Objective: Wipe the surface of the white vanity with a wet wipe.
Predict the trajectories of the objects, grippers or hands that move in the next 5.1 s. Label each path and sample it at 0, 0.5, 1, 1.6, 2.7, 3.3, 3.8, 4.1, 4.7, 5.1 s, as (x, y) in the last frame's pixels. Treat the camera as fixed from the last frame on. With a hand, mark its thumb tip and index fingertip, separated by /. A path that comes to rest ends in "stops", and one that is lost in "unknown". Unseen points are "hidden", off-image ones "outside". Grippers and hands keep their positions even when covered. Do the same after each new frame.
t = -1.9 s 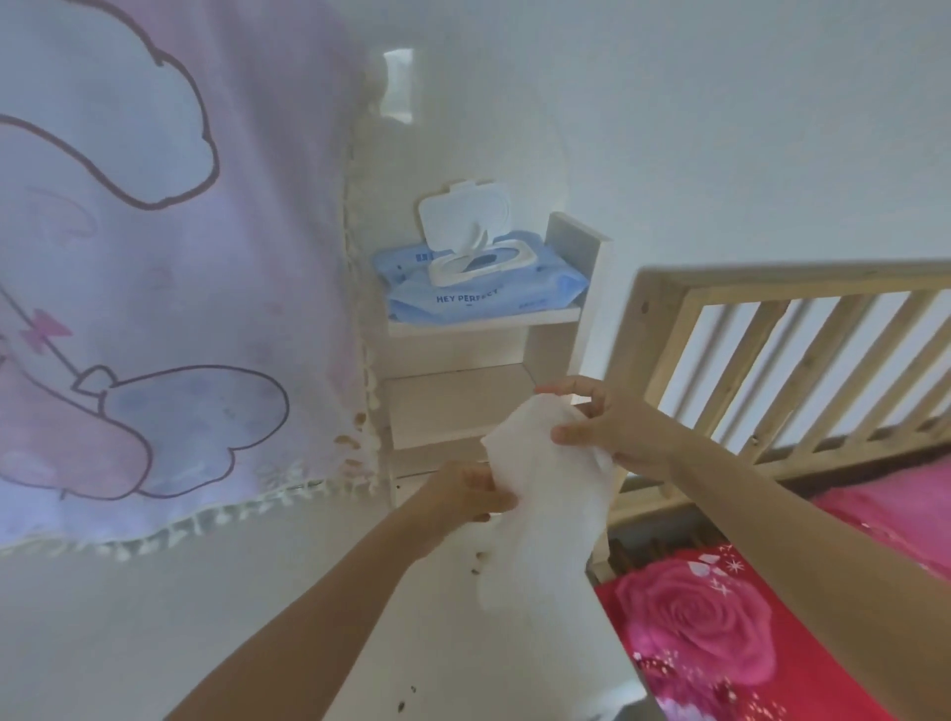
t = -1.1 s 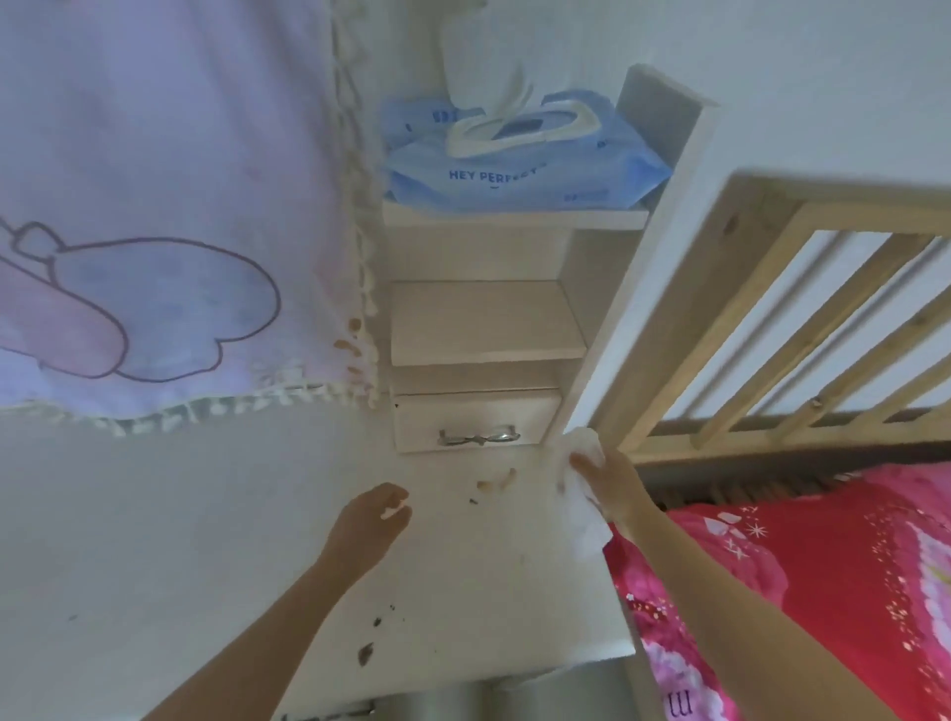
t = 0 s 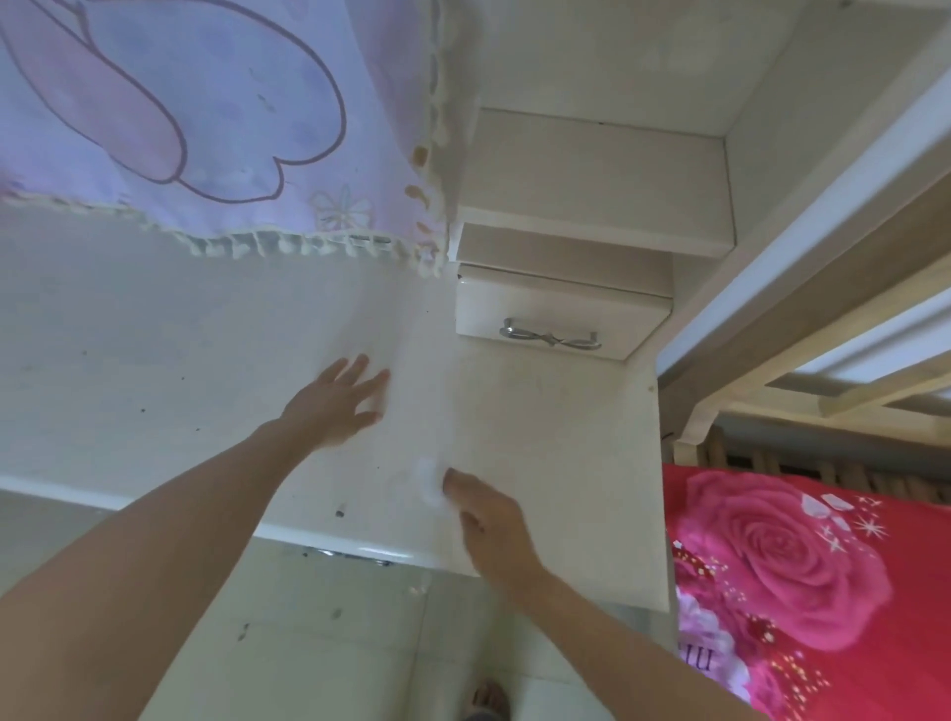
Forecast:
white wet wipe: (434, 482) (510, 490) (610, 385) (439, 504) (407, 335) (225, 438) (172, 390) (79, 440) outside (245, 290)
left hand: (381, 408)/(385, 359) (379, 406)/(383, 360) (378, 407)/(385, 360) (378, 407)/(384, 360) (106, 401)/(132, 395) (78, 397)/(113, 390) outside outside outside outside
right hand: (470, 516)/(438, 484) (533, 514)/(502, 481) (643, 421)/(614, 379) (477, 506)/(447, 487) (433, 373)/(414, 335) (251, 454)/(226, 424) (213, 432)/(181, 398) (113, 463)/(59, 425) (11, 583)/outside (261, 314)/(249, 273)

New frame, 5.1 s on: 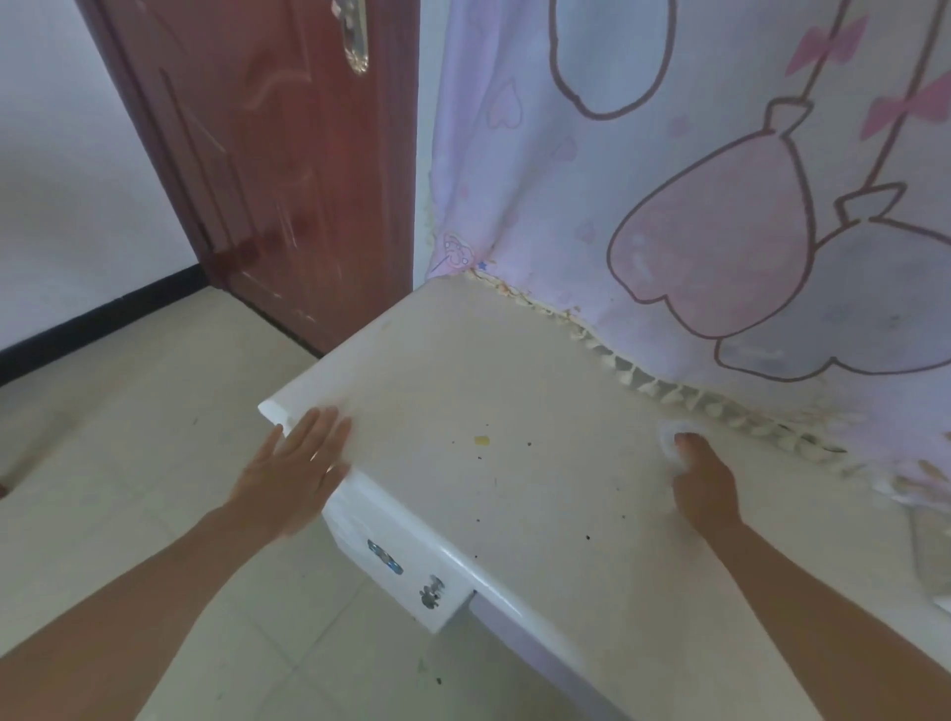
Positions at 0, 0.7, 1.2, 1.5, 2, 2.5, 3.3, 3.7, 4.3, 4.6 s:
white wet wipe: (676, 442) (596, 417) (391, 568) (680, 457) (502, 385) (493, 301) (308, 395) (451, 294) (464, 325) (633, 393)
left hand: (343, 463)/(340, 409) (321, 459)/(332, 405) (333, 463)/(342, 412) (335, 460)/(346, 410) (328, 463)/(342, 430) (272, 460)/(235, 428) (215, 451)/(179, 419) (294, 400)/(266, 374) (335, 401)/(308, 371) (462, 389)/(443, 357)
right hand: (694, 476)/(683, 426) (626, 457)/(599, 403) (448, 598)/(399, 574) (678, 499)/(681, 461) (526, 453)/(499, 413) (513, 339)/(495, 314) (362, 413)/(312, 374) (446, 320)/(459, 333) (436, 358)/(454, 338) (591, 432)/(620, 445)

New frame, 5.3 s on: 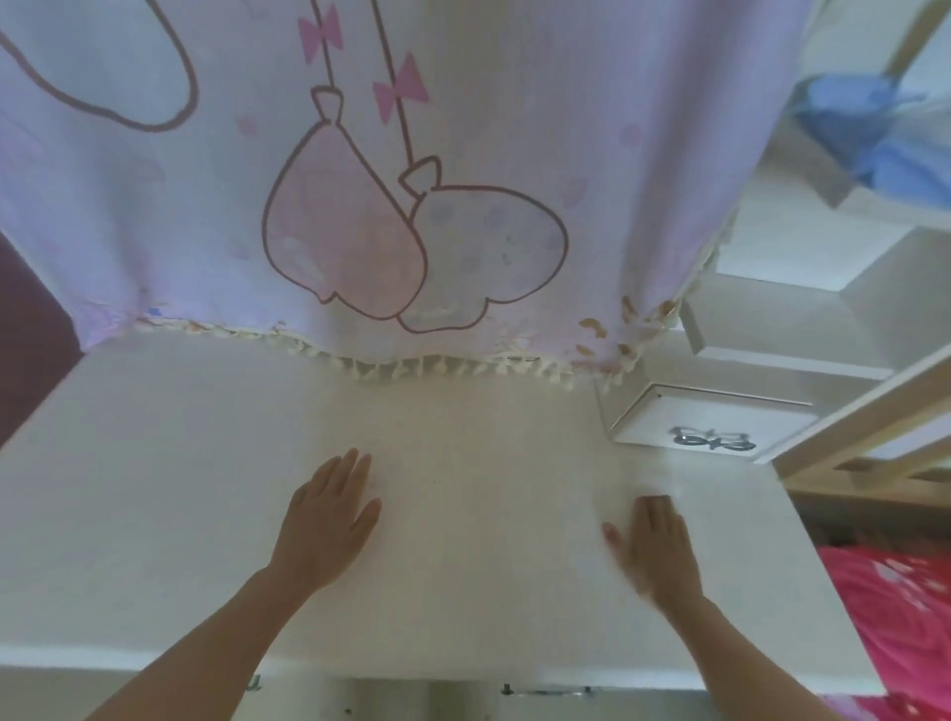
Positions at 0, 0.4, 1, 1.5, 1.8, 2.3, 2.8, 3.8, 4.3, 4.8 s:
white wet wipe: (649, 491) (601, 456) (779, 499) (827, 618) (719, 675) outside hidden hidden hidden hidden
left hand: (377, 495)/(360, 479) (447, 527)/(410, 488) (692, 592)/(614, 546) (679, 629)/(613, 578) (602, 689)/(560, 633) unknown
right hand: (596, 509)/(641, 515) (592, 506)/(579, 454) (801, 533)/(764, 496) (853, 656)/(800, 613) outside/(705, 694) outside unknown

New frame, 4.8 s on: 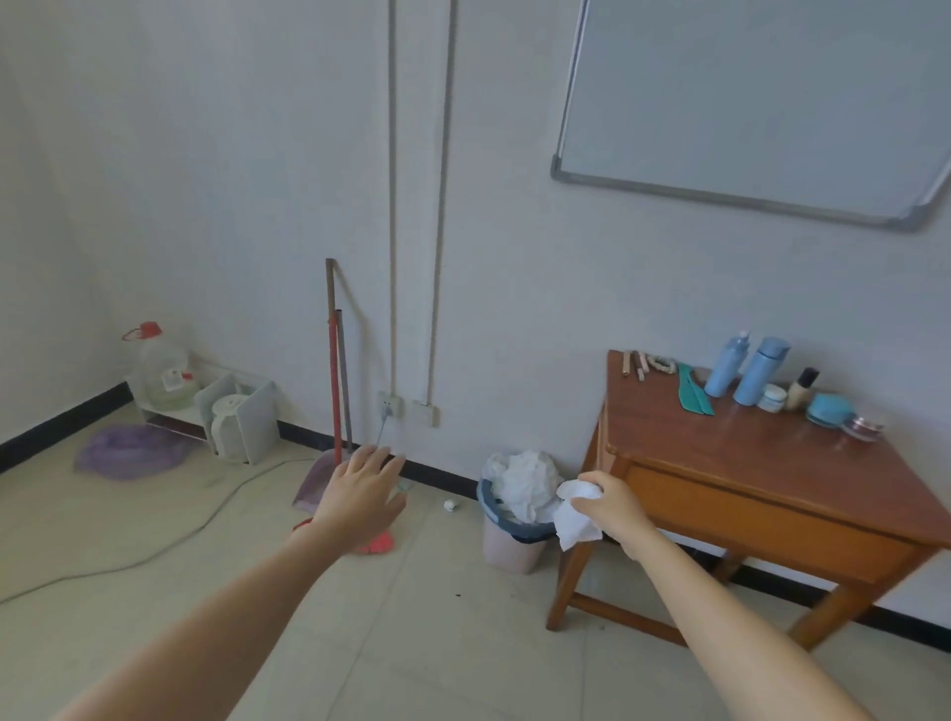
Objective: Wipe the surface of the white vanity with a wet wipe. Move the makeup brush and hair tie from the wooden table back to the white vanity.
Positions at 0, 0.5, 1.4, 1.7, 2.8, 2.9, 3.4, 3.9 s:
white wet wipe: (575, 514) (551, 431) (533, 395) (530, 399) hidden hidden hidden hidden
left hand: (406, 482)/(406, 445) (439, 402)/(438, 381) (471, 354)/(471, 346) (493, 349)/(492, 342) (581, 330)/(587, 328) (593, 332)/(598, 332) (619, 378)/(616, 375) (608, 378)/(602, 371)
right hand: (578, 500)/(575, 480) (561, 423)/(555, 418) (550, 393)/(553, 395) (561, 374)/(565, 373) (650, 354)/(662, 352) (663, 362)/(674, 359) (715, 408)/(716, 402) (683, 399)/(679, 395)

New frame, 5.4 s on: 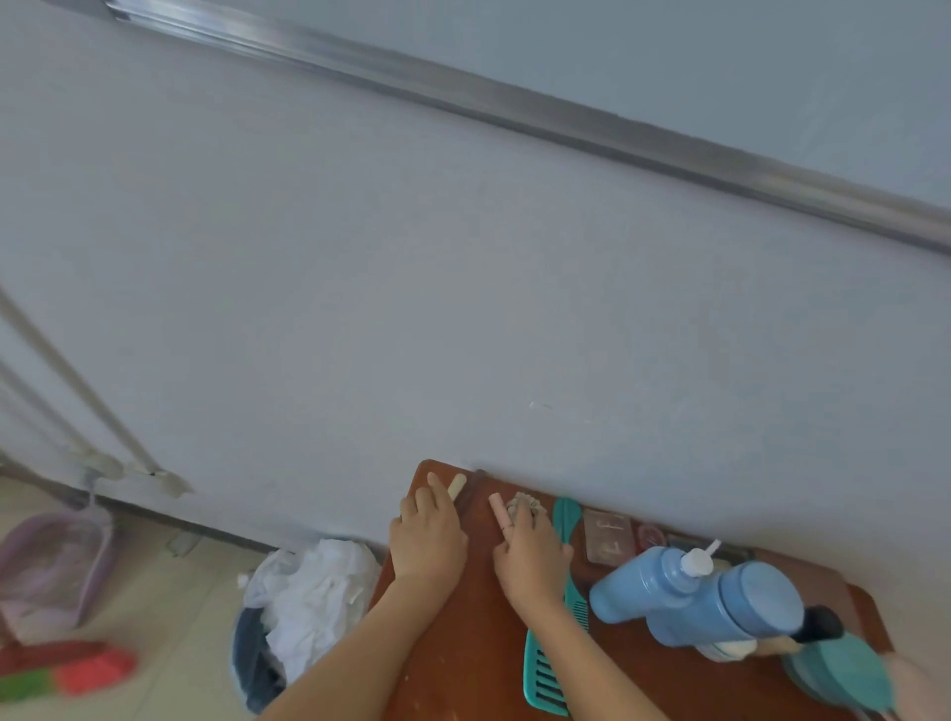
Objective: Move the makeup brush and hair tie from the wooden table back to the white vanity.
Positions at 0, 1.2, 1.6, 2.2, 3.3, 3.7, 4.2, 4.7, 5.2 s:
bunch of slim makeup brushes: (461, 489) (425, 529) outside hidden hidden hidden hidden hidden hidden
hair tie and pink makeup stick: (516, 510) (527, 565) outside hidden hidden hidden hidden hidden hidden
left hand: (448, 514)/(429, 466) (420, 545)/(416, 510) outside unknown
right hand: (510, 531)/(522, 487) (530, 582)/(533, 522) outside unknown

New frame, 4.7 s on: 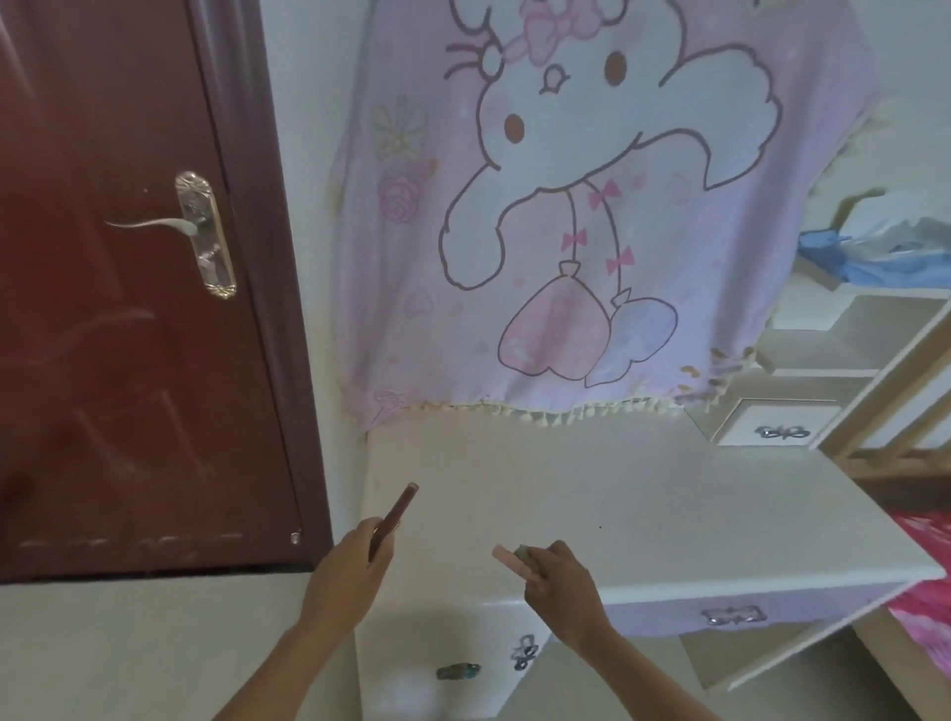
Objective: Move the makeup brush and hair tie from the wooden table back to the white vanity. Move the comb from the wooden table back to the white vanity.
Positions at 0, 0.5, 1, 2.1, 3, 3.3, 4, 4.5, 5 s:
bunch of slim makeup brushes: (392, 519) (421, 449) (421, 429) (418, 421) (416, 425) (416, 425) (416, 425) (416, 425) hidden
hair tie and pink makeup stick: (522, 560) (490, 470) (478, 443) (444, 422) (439, 419) (443, 418) (443, 418) (443, 418) hidden
left hand: (388, 531)/(394, 529) (418, 458)/(413, 460) (424, 471)/(413, 449) (417, 441)/(410, 425) (402, 436)/(404, 443) (398, 440)/(404, 447) (352, 416)/(343, 432) (102, 607)/(59, 657) unknown
right hand: (534, 575)/(512, 552) (500, 477)/(485, 466) (486, 446)/(472, 438) (444, 420)/(448, 418) (452, 423)/(444, 429) (455, 425)/(445, 426) (415, 419)/(414, 416) (231, 542)/(221, 527) unknown

